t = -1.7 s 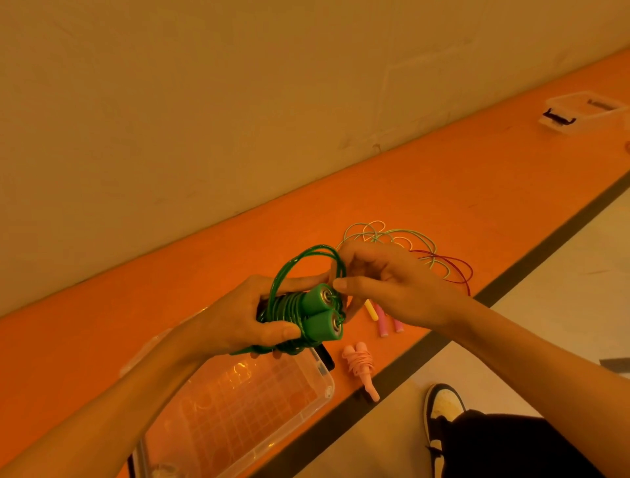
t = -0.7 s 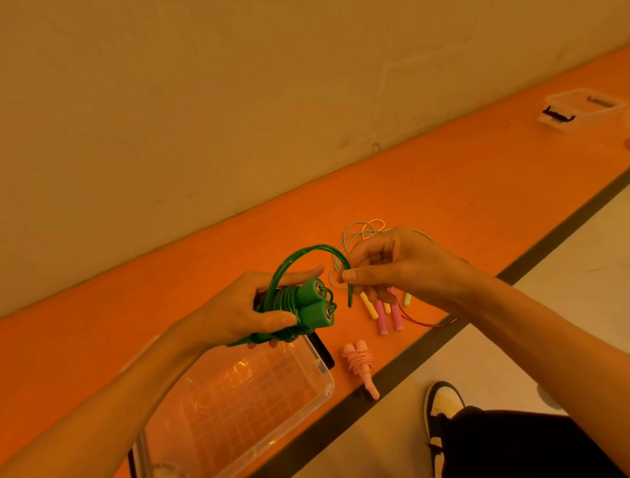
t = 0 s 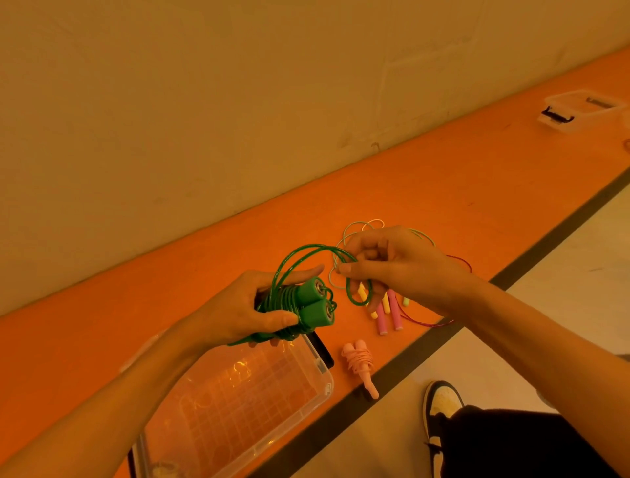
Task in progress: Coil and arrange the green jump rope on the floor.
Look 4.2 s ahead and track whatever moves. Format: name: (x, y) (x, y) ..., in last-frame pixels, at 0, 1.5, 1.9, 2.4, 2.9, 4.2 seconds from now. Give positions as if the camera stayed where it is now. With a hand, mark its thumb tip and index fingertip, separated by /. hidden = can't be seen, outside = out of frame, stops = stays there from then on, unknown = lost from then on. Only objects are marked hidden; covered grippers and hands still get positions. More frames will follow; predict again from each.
green jump rope: (294, 307) (296, 304) (295, 304) (298, 298) (296, 297) (303, 299)
left hand: (307, 313)/(324, 262) (309, 311)/(323, 263) (304, 314)/(322, 263) (305, 308)/(319, 274) (307, 307)/(317, 280) (314, 303)/(324, 279)
right hand: (339, 269)/(339, 272) (337, 297)/(333, 270) (327, 280)/(332, 264) (327, 268)/(337, 259) (330, 265)/(338, 255) (326, 263)/(338, 260)

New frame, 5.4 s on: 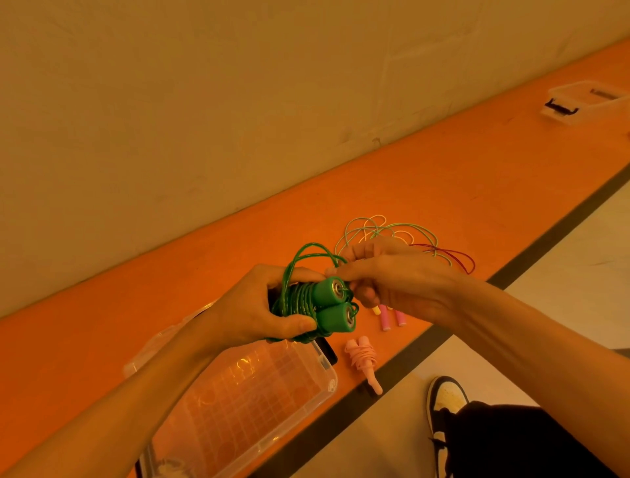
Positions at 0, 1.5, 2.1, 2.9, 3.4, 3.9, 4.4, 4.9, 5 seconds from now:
green jump rope: (313, 306) (316, 305) (320, 306) (316, 303) (318, 303) (313, 299) (305, 297) (308, 293) (309, 292)
left hand: (318, 318)/(334, 292) (322, 320)/(333, 295) (328, 321)/(335, 296) (325, 324)/(329, 295) (326, 324)/(328, 298) (322, 316)/(328, 293) (311, 314)/(317, 288) (317, 308)/(322, 285) (318, 307)/(322, 284)
right hand: (324, 277)/(334, 281) (344, 299)/(311, 270) (355, 296)/(317, 257) (351, 296)/(326, 231) (349, 295)/(328, 241) (349, 282)/(343, 281) (331, 275)/(321, 287) (343, 277)/(327, 251) (341, 275)/(328, 259)

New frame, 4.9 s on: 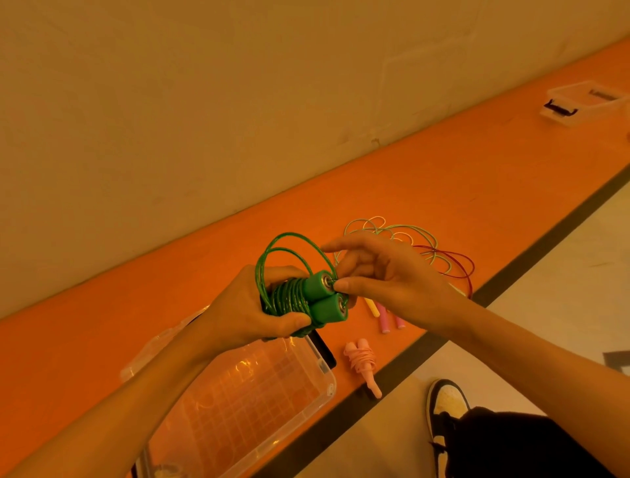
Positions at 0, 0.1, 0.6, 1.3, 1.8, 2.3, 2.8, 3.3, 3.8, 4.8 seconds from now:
green jump rope: (305, 300) (306, 299) (307, 297) (310, 303) (319, 292) (332, 322) (325, 318) (319, 315) (316, 310) (305, 305)
left hand: (315, 315)/(320, 291) (316, 313)/(320, 289) (321, 312)/(322, 288) (319, 316)/(324, 292) (332, 304)/(306, 221) (342, 337)/(337, 240) (345, 326)/(335, 243) (336, 327)/(335, 246) (324, 326)/(330, 263) (309, 323)/(312, 295)
right hand: (341, 284)/(325, 257) (339, 282)/(326, 264) (340, 272)/(336, 279) (343, 287)/(338, 292) (352, 272)/(352, 285) (347, 280)/(339, 288) (341, 284)/(358, 296) (343, 276)/(331, 283) (343, 281)/(332, 279) (339, 287)/(342, 294)

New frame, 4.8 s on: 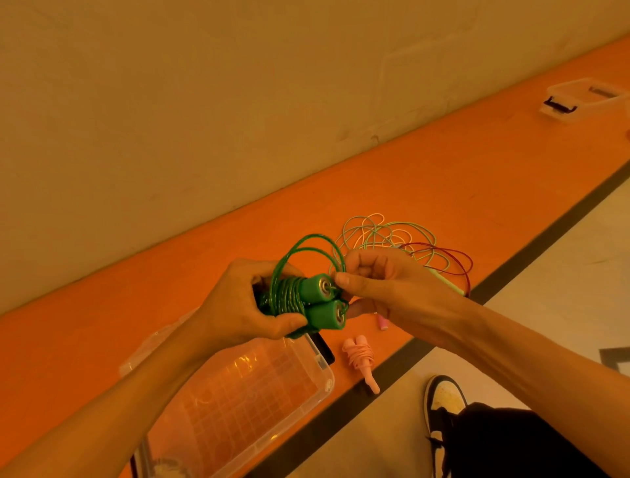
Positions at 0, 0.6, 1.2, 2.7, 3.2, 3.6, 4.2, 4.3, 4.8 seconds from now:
left hand: (306, 319)/(310, 291) (311, 316)/(313, 295) (317, 309)/(316, 293) (309, 324)/(320, 282) (313, 323)/(319, 286) (314, 316)/(322, 284) (316, 327)/(327, 285) (316, 327)/(323, 284) (321, 322)/(317, 290)
right hand: (336, 283)/(340, 290) (339, 288)/(319, 258) (334, 278)/(319, 262) (330, 282)/(314, 259) (336, 293)/(319, 266) (340, 279)/(327, 271) (336, 280)/(318, 279) (337, 286)/(316, 277) (340, 290)/(328, 248)

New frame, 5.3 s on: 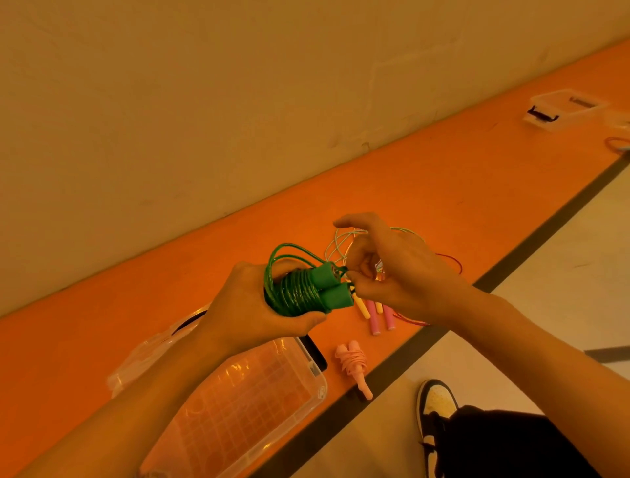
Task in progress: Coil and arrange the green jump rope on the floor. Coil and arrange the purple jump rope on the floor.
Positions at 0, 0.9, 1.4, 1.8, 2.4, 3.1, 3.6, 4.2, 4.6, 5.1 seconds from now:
green jump rope: (309, 291) (299, 287) (294, 269) (315, 306) (397, 332) (388, 368) (383, 372) stops
purple jump rope: (381, 316) (381, 316) (381, 316) (381, 316) (381, 316) (381, 316) (381, 316) (381, 316) (381, 316) (396, 294)
left hand: (324, 315)/(319, 281) (315, 309)/(306, 277) (317, 282)/(292, 264) (336, 313)/(317, 301) (392, 334)/(389, 314) (375, 354)/(358, 339) (362, 363)/(347, 344) (374, 326)/(357, 309) (387, 296)/(367, 283) (375, 300)/(365, 300)
right hand: (347, 275)/(334, 222) (377, 230)/(380, 237) (367, 242)/(362, 254) (361, 285)/(363, 263) (398, 335)/(409, 299) (386, 366)/(390, 341) (378, 368)/(385, 345) (396, 329)/(405, 310) (399, 299)/(411, 286) (382, 303)/(385, 291)

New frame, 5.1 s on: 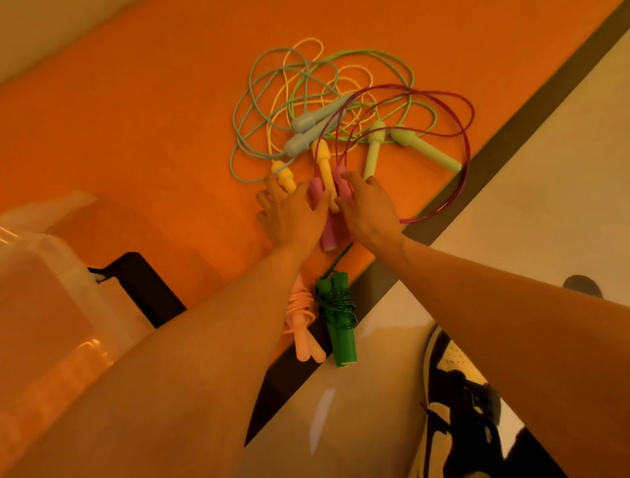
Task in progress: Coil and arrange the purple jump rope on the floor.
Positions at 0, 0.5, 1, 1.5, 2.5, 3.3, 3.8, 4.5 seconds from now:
purple jump rope: (333, 205) (334, 190) (357, 128) hidden hidden hidden hidden hidden
left hand: (325, 192)/(308, 192) (327, 195)/(309, 198) (338, 131)/(324, 139) unknown
right hand: (338, 195)/(342, 173) (337, 202)/(347, 167) (354, 152)/(380, 99) unknown

